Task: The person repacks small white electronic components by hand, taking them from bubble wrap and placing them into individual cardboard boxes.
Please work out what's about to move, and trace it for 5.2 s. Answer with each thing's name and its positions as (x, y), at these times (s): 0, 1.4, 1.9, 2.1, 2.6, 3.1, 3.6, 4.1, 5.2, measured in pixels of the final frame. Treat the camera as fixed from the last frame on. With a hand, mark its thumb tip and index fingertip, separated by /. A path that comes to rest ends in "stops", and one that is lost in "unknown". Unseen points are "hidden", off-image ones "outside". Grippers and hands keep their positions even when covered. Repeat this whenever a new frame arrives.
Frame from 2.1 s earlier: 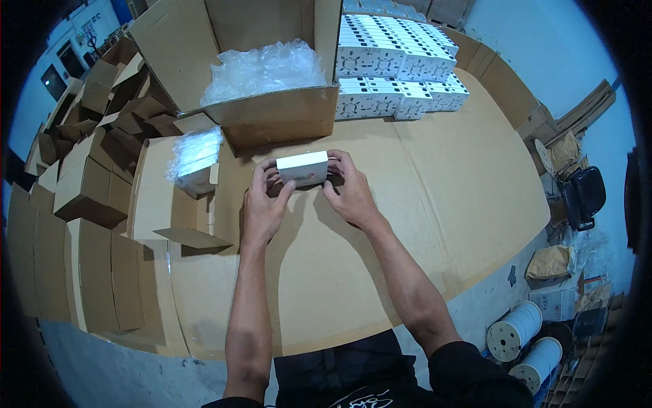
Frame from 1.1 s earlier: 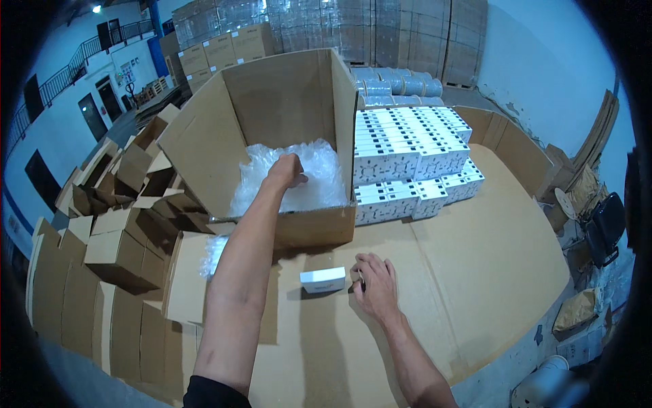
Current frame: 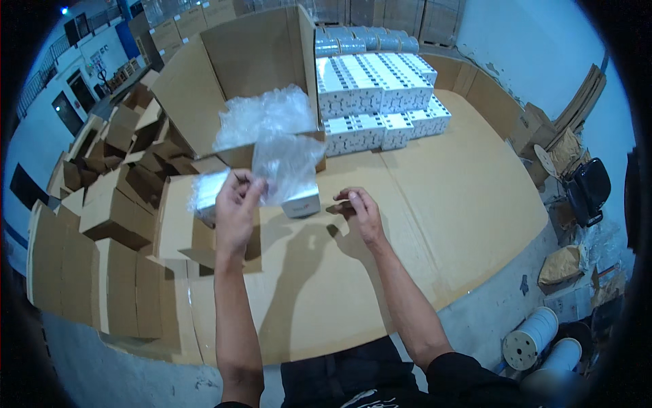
clear plastic bag: (286, 167) (314, 247) (312, 255) (313, 264) (309, 236) (309, 245) stops
left hand: (260, 182)/(256, 181) (283, 229)/(287, 236) (281, 226)/(285, 239) (288, 228)/(289, 241) (298, 236)/(300, 233) (297, 232)/(291, 235) (313, 253)/(307, 238) (317, 252)/(311, 236) (317, 262)/(304, 233)
right hand: (347, 196)/(342, 193) (334, 221)/(336, 230) (331, 226)/(341, 237) (325, 233)/(330, 236) (333, 225)/(338, 222) (328, 227)/(325, 233) (332, 221)/(329, 228) (314, 218)/(309, 202) (306, 230)/(292, 224)

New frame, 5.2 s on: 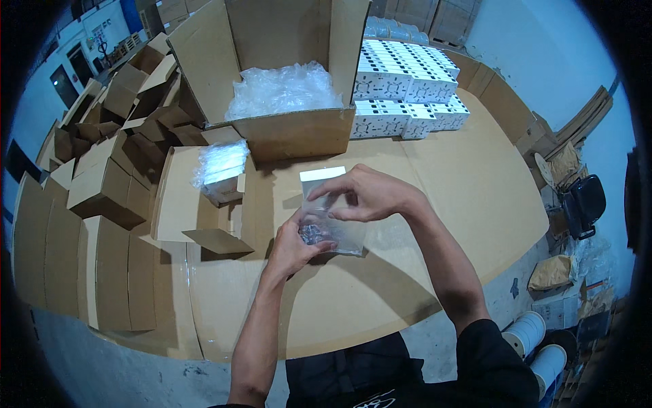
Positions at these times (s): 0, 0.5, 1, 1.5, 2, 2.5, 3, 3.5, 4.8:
white square electronic component: (319, 180) (319, 180) (319, 180) (337, 171) (346, 151) (337, 165) (327, 191) (315, 202) (313, 206)
clear plastic bag: (332, 226) (332, 222) (321, 211) (320, 211) (329, 218) (320, 213) (322, 215) (312, 215) (308, 200)
left hand: (334, 249)/(320, 217) (336, 246)/(321, 216) (325, 242)/(314, 218) (325, 241)/(312, 215) (330, 250)/(320, 219) (324, 243)/(310, 213) (325, 240)/(311, 208) (305, 209)/(301, 204) (291, 200)/(286, 187)
right hand: (332, 213)/(316, 205) (331, 211)/(320, 198) (356, 176)/(350, 152) (353, 179)/(349, 156) (365, 167)/(373, 157) (359, 172)/(366, 161) (348, 181)/(351, 171) (342, 179)/(338, 171) (326, 196)/(322, 175)

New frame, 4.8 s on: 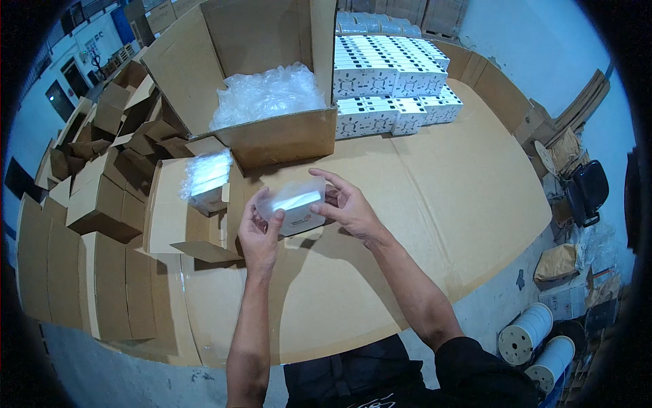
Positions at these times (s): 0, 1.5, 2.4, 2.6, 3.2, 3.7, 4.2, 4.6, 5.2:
white square electronic component: (300, 211) (302, 218) (309, 215) (302, 216) (297, 192) (199, 187) (211, 201) (211, 198) (209, 204)
clear plastic bag: (294, 205) (298, 213) (306, 215) (301, 216) (293, 192) (195, 186) (208, 199) (208, 196) (206, 201)
left hand: (277, 206)/(272, 193) (279, 207)/(270, 217) (299, 221)/(297, 211) (298, 220)/(291, 207) (298, 233)/(266, 208) (301, 264)/(289, 246) (301, 262)/(289, 246) (300, 262)/(289, 245) (297, 262)/(283, 242)
right hand: (312, 201)/(309, 179) (329, 193)/(322, 184) (316, 214)/(309, 200) (318, 219)/(307, 199) (328, 185)/(321, 178) (228, 185)/(224, 173) (233, 194)/(229, 185) (235, 192)/(221, 183) (233, 214)/(226, 169)

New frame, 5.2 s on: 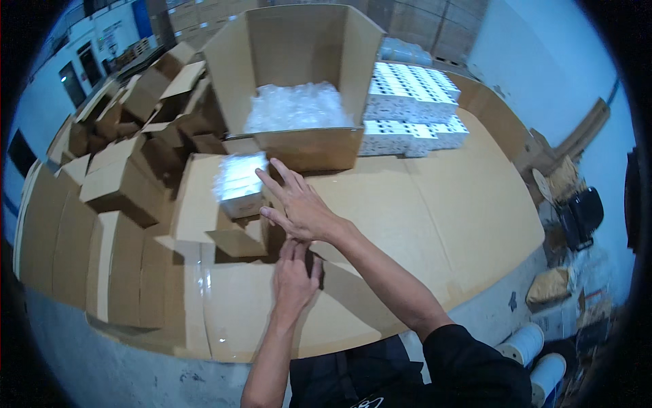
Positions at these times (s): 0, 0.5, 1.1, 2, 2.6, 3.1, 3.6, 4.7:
white square electronic component: (420, 146) (420, 146) (419, 154) (345, 200) (333, 187) (331, 193) (335, 188) (335, 188)
left hand: (317, 262)/(306, 242) (323, 239)/(311, 214) (322, 217)/(312, 196) (321, 196)/(328, 197) (318, 198)/(308, 181) (313, 206)/(308, 192) (316, 172)/(311, 167) (299, 92)/(291, 89)
right hand: (265, 211)/(263, 169) (398, 170)/(407, 146) (424, 164)/(430, 145) (355, 208)/(353, 195) (347, 200)/(352, 193) (348, 205)/(354, 191) (364, 207)/(366, 186) (358, 206)/(362, 191)

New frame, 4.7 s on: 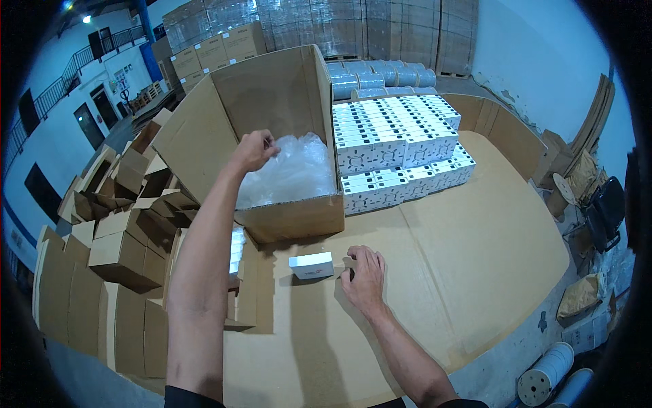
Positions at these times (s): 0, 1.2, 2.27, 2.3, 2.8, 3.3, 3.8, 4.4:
clear plastic bag: (273, 173) (323, 302) (311, 290) (313, 292) (337, 301) (321, 296) (319, 300) (318, 317)
left hand: (278, 153)/(270, 151) (299, 283)/(295, 281) (317, 299)/(319, 295) (316, 298)/(319, 294) (333, 307)/(332, 305) (293, 289)/(305, 298) (290, 288)/(294, 283) (280, 287)/(293, 294)
right hand: (350, 271)/(352, 255) (343, 297)/(351, 302) (344, 286)/(340, 293) (343, 287)/(340, 292) (363, 270)/(356, 277) (344, 280)/(343, 292) (344, 283)/(345, 297) (337, 290)/(339, 303)

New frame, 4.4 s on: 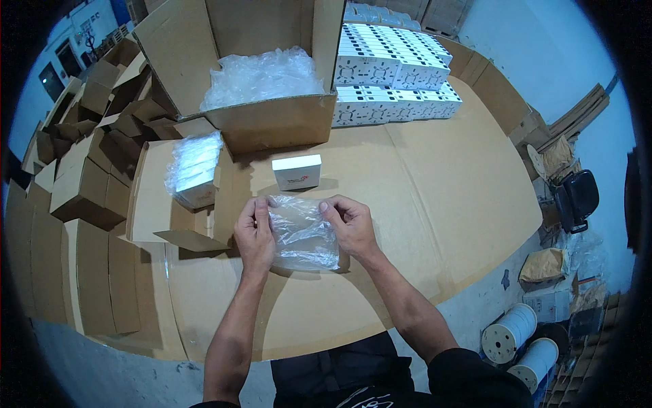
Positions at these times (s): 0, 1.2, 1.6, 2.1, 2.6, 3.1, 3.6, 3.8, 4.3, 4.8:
clear plastic bag: (302, 234) (303, 226) (301, 229) (314, 218) (313, 218) (305, 216) (308, 215) (314, 218) (309, 217) (310, 207)
left hand: (260, 198)/(273, 208) (261, 199)/(274, 206) (260, 200)/(270, 202) (314, 238)/(306, 221) (312, 237)/(306, 219) (309, 231)/(298, 212) (318, 246)/(307, 219) (313, 245)/(304, 217) (317, 243)/(306, 213) (317, 237)/(301, 208)
right hand: (323, 201)/(324, 218) (334, 192)/(324, 199) (331, 196)/(320, 204) (337, 191)/(332, 188) (317, 202)/(316, 188) (314, 218)/(312, 208) (322, 216)/(308, 199) (314, 206)/(308, 202) (316, 211)/(315, 205) (342, 149)/(330, 128)

